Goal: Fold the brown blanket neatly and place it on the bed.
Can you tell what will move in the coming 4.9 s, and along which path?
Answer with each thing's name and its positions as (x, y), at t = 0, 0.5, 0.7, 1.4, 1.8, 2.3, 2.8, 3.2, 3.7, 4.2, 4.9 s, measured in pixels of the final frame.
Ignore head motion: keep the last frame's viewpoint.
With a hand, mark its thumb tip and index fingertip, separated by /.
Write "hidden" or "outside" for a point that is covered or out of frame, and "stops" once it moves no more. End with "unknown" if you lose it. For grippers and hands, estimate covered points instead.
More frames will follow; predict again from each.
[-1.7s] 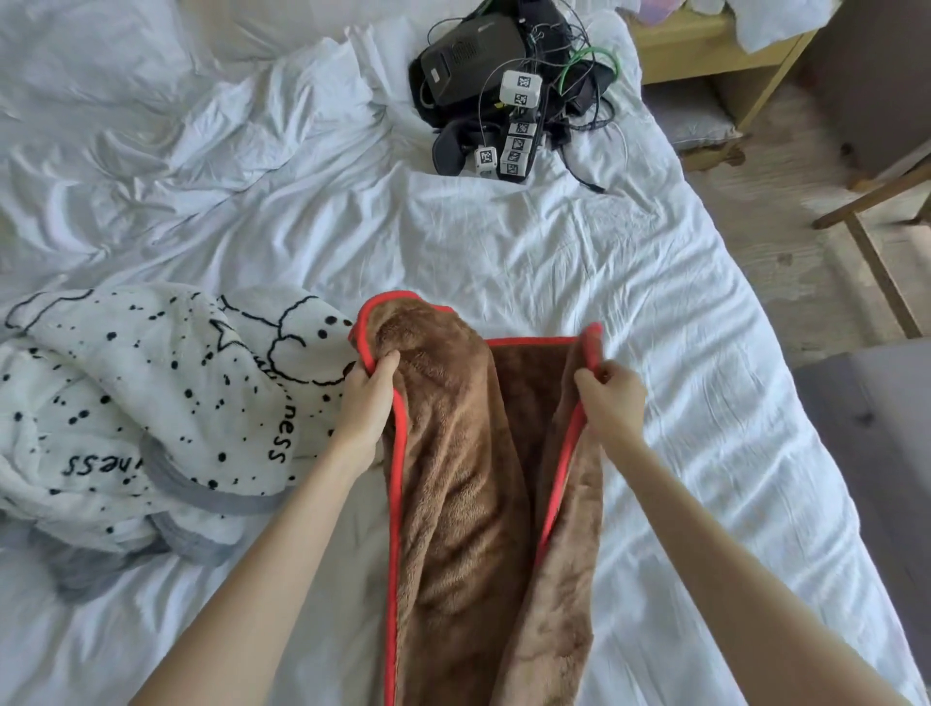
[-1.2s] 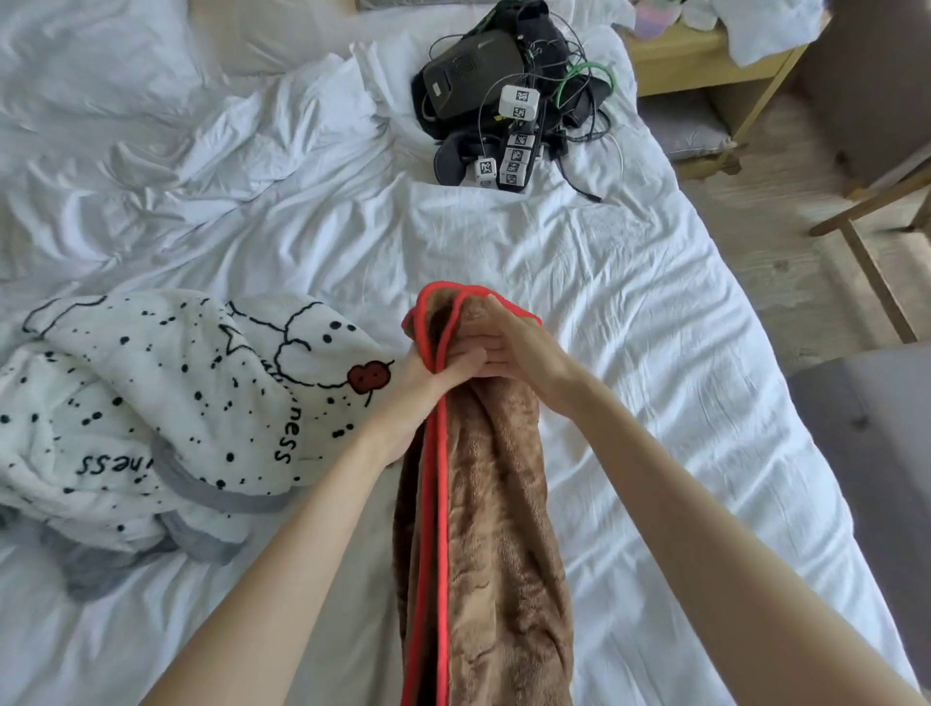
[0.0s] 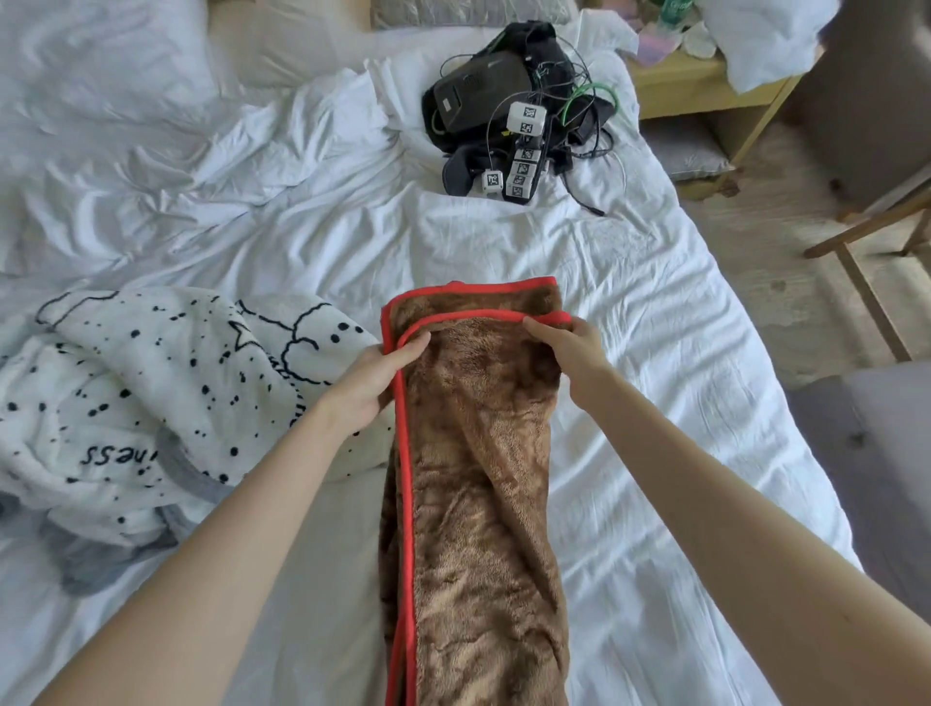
brown blanket with red trim and Minnie plush: (476, 502) outside outside outside outside outside outside outside outside outside outside
left hand: (433, 338)/(440, 346) outside/(400, 678) outside outside outside outside outside outside outside outside outside
right hand: (523, 323)/(529, 329) outside outside outside outside outside outside outside outside outside outside

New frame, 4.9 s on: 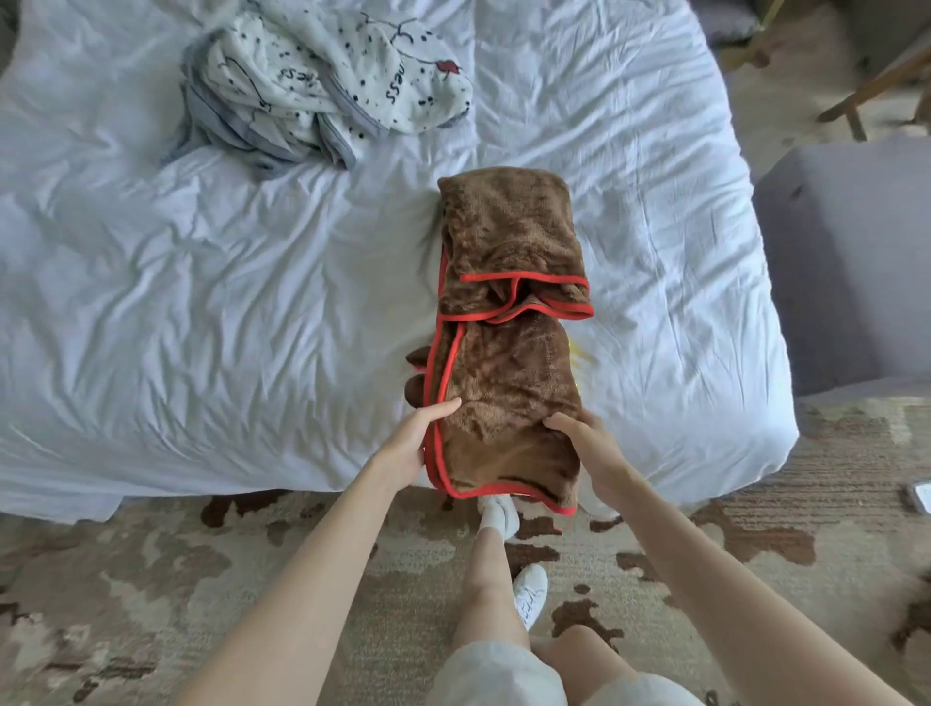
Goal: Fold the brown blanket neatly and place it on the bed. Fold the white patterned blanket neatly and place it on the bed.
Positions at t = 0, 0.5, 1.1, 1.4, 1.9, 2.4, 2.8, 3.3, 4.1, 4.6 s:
brown blanket with red trim and Minnie plush: (509, 338) (498, 234) (494, 218) (503, 169) (507, 225) (545, 160) (558, 149) (538, 172) stops
left hand: (464, 404)/(467, 406) (433, 215)/(450, 232) (479, 187)/(470, 162) (485, 114)/(480, 104) (478, 164)/(460, 197) (579, 106)/(563, 112) (538, 141)/(535, 123) (540, 188)/(540, 165) (383, 118)/(388, 91) (387, 123)/(381, 93)
right hand: (545, 422)/(543, 424) (569, 217)/(561, 214) (509, 164)/(535, 153) (535, 107)/(546, 102) (531, 176)/(527, 167) (611, 177)/(616, 189) (608, 128)/(612, 108) (575, 181)/(581, 160) (466, 107)/(466, 88) (446, 85)/(439, 85)

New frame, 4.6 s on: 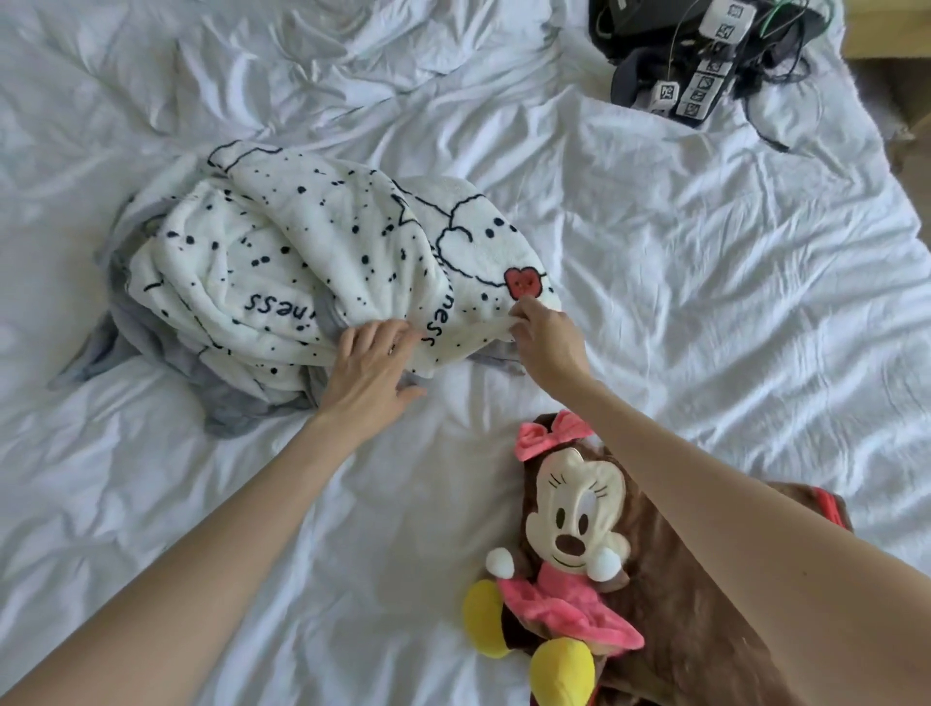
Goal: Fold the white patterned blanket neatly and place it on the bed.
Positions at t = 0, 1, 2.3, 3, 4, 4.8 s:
white patterned blanket with gray trim: (332, 269) (413, 243) (583, 543) (531, 567) (750, 313) (725, 385)

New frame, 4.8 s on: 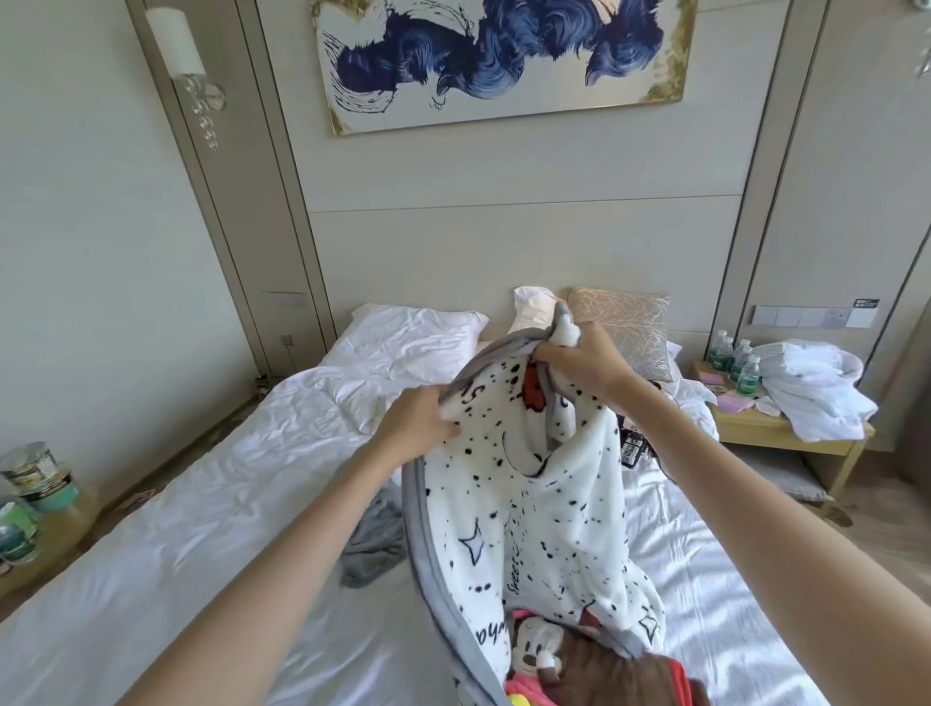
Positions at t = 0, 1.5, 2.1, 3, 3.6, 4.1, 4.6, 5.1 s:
white patterned blanket with gray trim: (531, 502) (541, 544) (528, 537) (539, 560) stops
left hand: (458, 430)/(453, 419) (509, 424)/(509, 435) (447, 456)/(460, 434) (494, 412)/(497, 413) (444, 390)/(455, 407) (512, 425)/(488, 435) (515, 382)/(488, 400) (506, 361)/(494, 399)
right hand: (539, 354)/(543, 363) (524, 436)/(531, 410) (534, 429)/(536, 418) (493, 430)/(506, 403) (508, 414)/(507, 406) (515, 400)/(519, 392) (518, 393)/(515, 404) (515, 399)/(527, 406)

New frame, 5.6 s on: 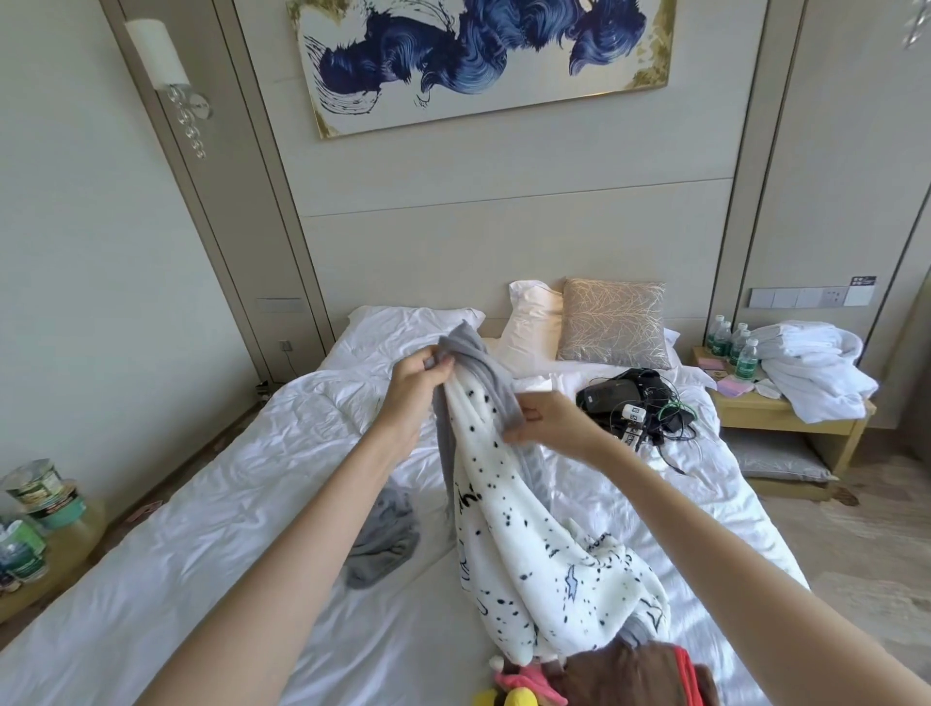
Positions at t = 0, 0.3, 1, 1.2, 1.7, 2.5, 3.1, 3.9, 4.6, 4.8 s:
white patterned blanket with gray trim: (527, 542) (497, 528) (443, 533) (448, 534) (458, 535) (486, 508) (495, 143) hidden hidden hidden
left hand: (452, 363)/(459, 373) (388, 326)/(409, 314) (280, 324)/(301, 305) (243, 346)/(262, 330) (242, 391)/(258, 390) (310, 390)/(311, 391) outside unknown
right hand: (505, 439)/(515, 433) (526, 503)/(521, 497) (493, 514)/(505, 513) (521, 469)/(514, 468) (565, 507)/(584, 490) (643, 363)/(642, 372) outside unknown

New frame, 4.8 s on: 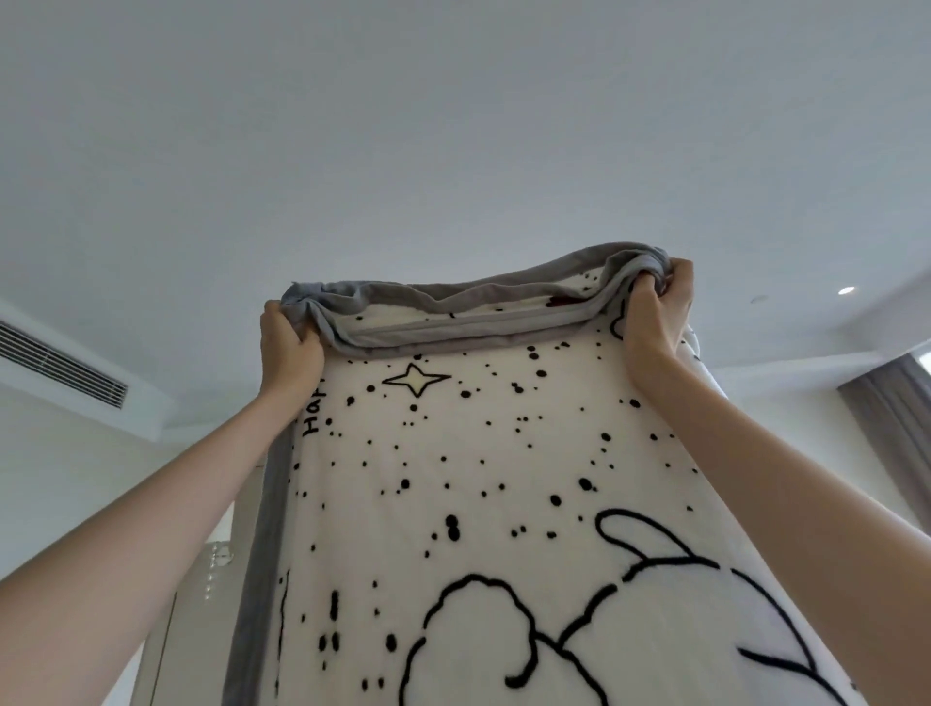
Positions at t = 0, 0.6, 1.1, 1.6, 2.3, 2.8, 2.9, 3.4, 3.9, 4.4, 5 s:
white patterned blanket with gray trim: (495, 517) (501, 691) outside outside outside outside outside outside outside outside outside
left hand: (307, 317)/(300, 307) (367, 542)/(365, 532) (447, 657)/(444, 653) outside outside outside outside outside outside outside outside
right hand: (652, 282)/(649, 278) (593, 509)/(591, 507) (605, 641)/(603, 639) outside outside outside outside outside outside outside unknown

